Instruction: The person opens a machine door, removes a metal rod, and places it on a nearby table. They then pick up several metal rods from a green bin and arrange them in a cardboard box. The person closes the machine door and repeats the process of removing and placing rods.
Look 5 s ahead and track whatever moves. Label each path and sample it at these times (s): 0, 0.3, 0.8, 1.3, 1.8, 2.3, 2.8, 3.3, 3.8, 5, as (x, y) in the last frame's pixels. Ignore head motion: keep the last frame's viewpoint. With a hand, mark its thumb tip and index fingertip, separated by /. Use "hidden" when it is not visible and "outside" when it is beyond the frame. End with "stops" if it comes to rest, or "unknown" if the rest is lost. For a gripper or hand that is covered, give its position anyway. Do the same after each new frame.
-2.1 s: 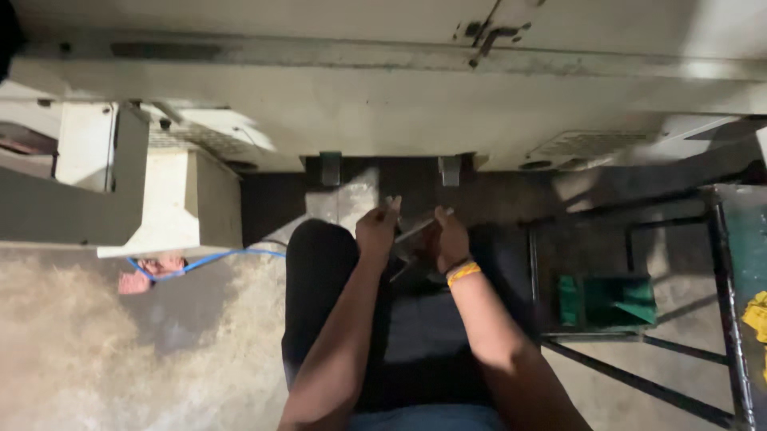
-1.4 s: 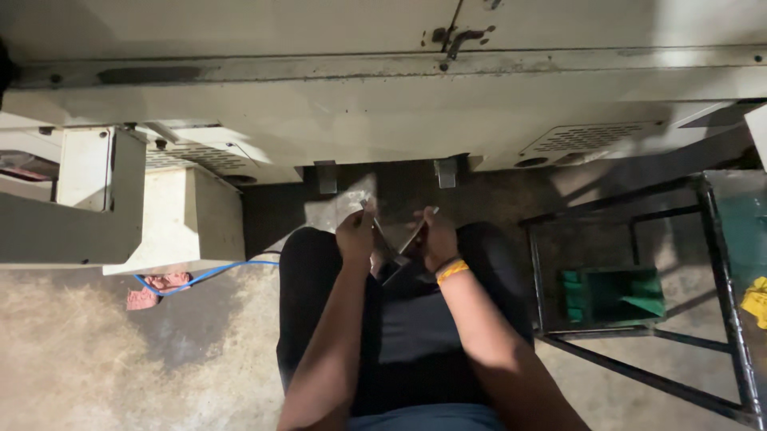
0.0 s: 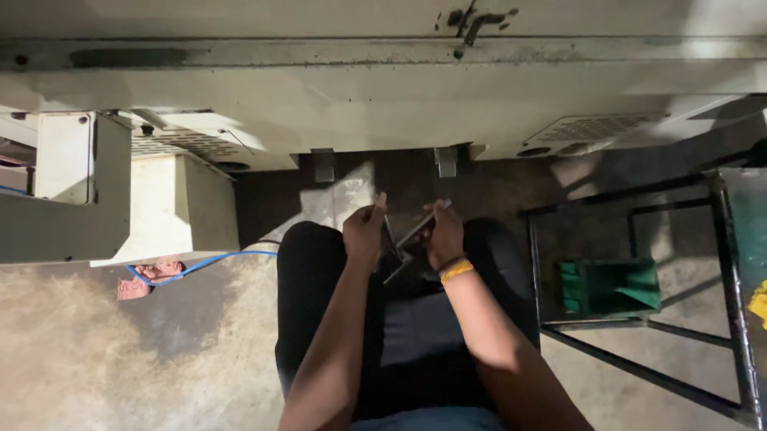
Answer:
steel rod: (419, 226) (424, 230) (421, 225) (421, 229) (411, 229) (404, 224) (407, 222) (406, 220) (414, 214) (431, 216)
left hand: (385, 200)/(381, 210) (383, 206)/(379, 206) (393, 202)/(387, 213) (396, 205)/(392, 221) (380, 211)/(384, 212) (388, 221)/(385, 218) (388, 214)/(389, 225) (387, 202)/(382, 216) (383, 198)/(382, 210) (398, 197)/(390, 206)
right hand: (438, 197)/(427, 202) (440, 195)/(428, 202) (421, 207)/(420, 206) (427, 202)/(424, 208) (411, 204)/(411, 210) (404, 212)/(404, 212) (404, 206)/(406, 208) (405, 199)/(405, 203) (428, 189)/(415, 196) (445, 191)/(429, 200)

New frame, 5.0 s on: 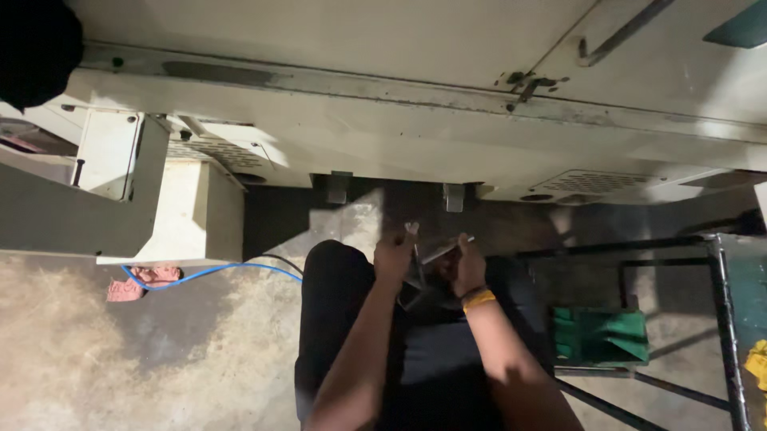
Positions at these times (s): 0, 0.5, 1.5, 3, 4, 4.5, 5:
steel rod: (417, 255) (414, 259) (404, 241) (390, 231) (404, 252) (414, 260) (418, 272)
steel rod: (446, 249) (441, 262) (429, 241) (435, 227) (442, 246) (435, 248) (443, 247)
left hand: (417, 227)/(406, 235) (416, 234)/(404, 244) (405, 219)/(396, 227) (368, 209)/(373, 216) (401, 221)/(395, 223) (416, 234)/(412, 244) (417, 245)/(416, 251)
right hand: (462, 227)/(446, 234) (457, 237)/(445, 241) (425, 236)/(426, 228) (465, 221)/(458, 219) (452, 223)/(441, 227) (445, 229)/(439, 233) (455, 225)/(443, 231)

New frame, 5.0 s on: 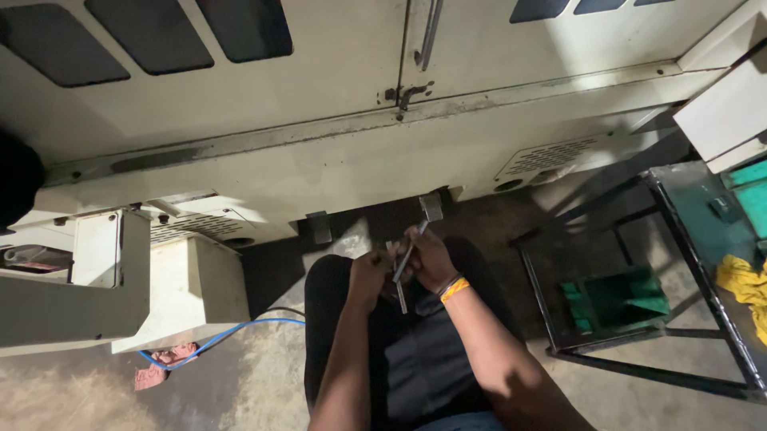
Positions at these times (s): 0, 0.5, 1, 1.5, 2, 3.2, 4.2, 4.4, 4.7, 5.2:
steel rod: (398, 281) (393, 287) (360, 267) (356, 260) (352, 262) (375, 260) (377, 262) (378, 262) (377, 264) (357, 265)
steel rod: (410, 251) (412, 244) (401, 254) (383, 256) (380, 266) (397, 274) (405, 296) (404, 298) (408, 292) (406, 274)
left hand: (390, 257)/(392, 263) (388, 260)/(392, 266) (355, 242)/(366, 251) (346, 236)/(361, 244) (339, 238)/(358, 240) (362, 236)/(380, 232) (362, 238)/(385, 238) (360, 238)/(385, 239) (361, 238)/(386, 238) (338, 240)/(360, 241)
right hand: (415, 229)/(407, 237) (423, 221)/(414, 225) (403, 240)/(398, 247) (391, 265)/(381, 251) (401, 271)/(385, 260) (383, 276)/(380, 269) (383, 292)/(380, 282) (379, 292)/(379, 285) (386, 286)/(385, 279) (394, 276)/(395, 269)

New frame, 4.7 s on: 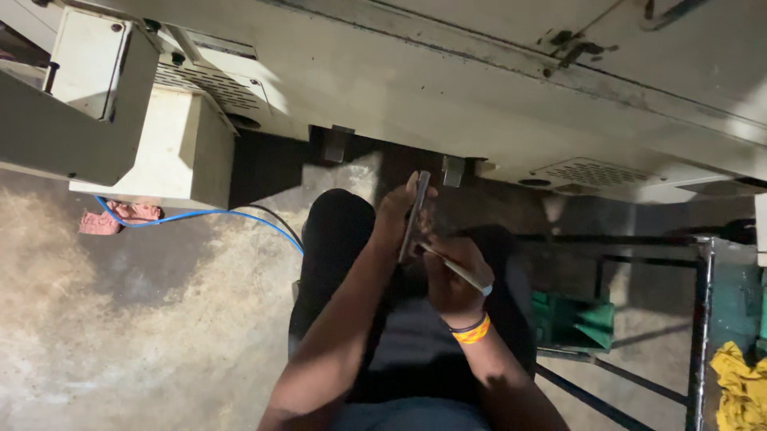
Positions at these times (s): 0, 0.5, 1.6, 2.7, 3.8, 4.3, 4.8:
steel rod: (413, 217) (397, 211) (396, 209) outside outside outside outside
steel rod: (455, 267) (453, 244) (454, 261) (664, 34) (673, 83) outside outside
cream sliding machine door with windows: (461, 18) (461, 18) (461, 18) (461, 18) outside hidden hidden
cream sliding machine door with windows and latch: (689, 50) (689, 50) (689, 50) (689, 50) outside hidden hidden
left hand: (409, 184)/(432, 194) (388, 176)/(412, 187) (388, 174)/(410, 186) outside outside outside outside
right hand: (432, 250)/(436, 244) (438, 241)/(442, 235) (431, 253)/(440, 245) (703, 10)/outside (661, 89)/(656, 87) outside outside

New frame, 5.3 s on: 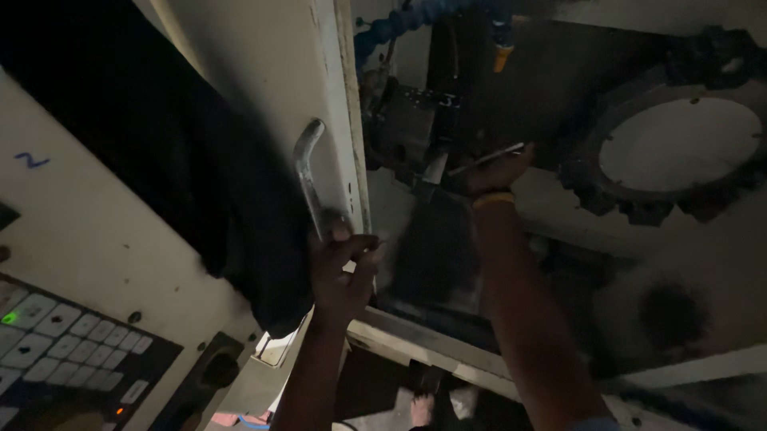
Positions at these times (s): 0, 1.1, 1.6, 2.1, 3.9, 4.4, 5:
steel rod: (378, 248) hidden hidden hidden hidden (698, 364) (719, 386)
steel rod: (488, 158) hidden (537, 376) hidden outside stops
cream sliding machine door with windows: (270, 120) (285, 90) (347, 117) (473, 178) hidden (668, 334) (612, 275)
left hand: (378, 249)/(377, 242) (369, 223)/(371, 209) (440, 238)/(436, 231) (600, 292)/(600, 289) unknown
right hand: (529, 141)/(500, 131) (502, 188)/(497, 185) (542, 333)/(538, 353) outside outside unknown

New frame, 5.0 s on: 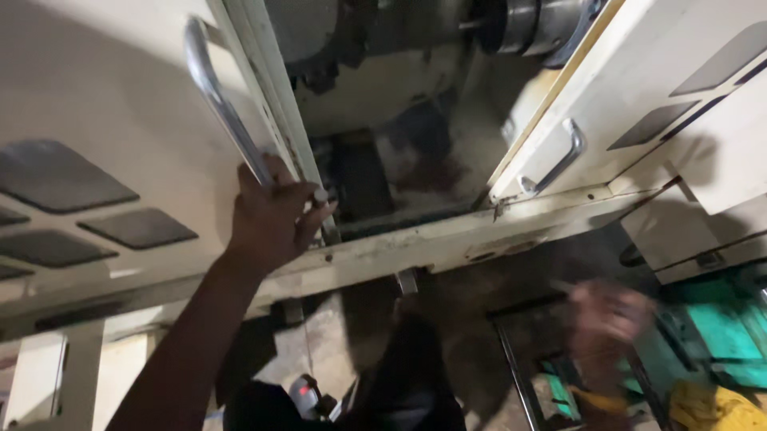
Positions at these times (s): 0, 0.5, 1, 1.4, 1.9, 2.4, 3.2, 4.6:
steel rod: (321, 204) (331, 229) (326, 236) (313, 234) (319, 239) (326, 243) (332, 196) (54, 423)
cream sliding machine door with windows: (126, 162) (101, 138) (89, 140) (84, 158) (84, 137) (98, 129) (86, 121) (113, 158)
cream sliding machine door with windows and latch: (641, 102) (641, 102) (641, 102) (641, 102) (641, 102) (641, 102) (641, 102) (459, 101)
steel rod: (587, 297) (538, 189) (498, 98) (467, 31) hidden hidden (470, 19) hidden
steel rod: (470, 25) (439, 32) (418, 36) hidden hidden hidden (403, 132) hidden
left hand: (325, 209)/(312, 196) (331, 230)/(318, 216) (326, 240)/(314, 231) (309, 230)/(293, 221) (323, 237)/(312, 229) (327, 237)/(316, 231) (339, 203)/(325, 196) outside
right hand: (612, 293)/(606, 287) (449, 26)/(458, 17) (422, 49)/(426, 30) (414, 58)/(431, 51) (447, 42)/(457, 33) (458, 29)/(462, 29) (393, 142)/(402, 131) (399, 204)/(397, 195)

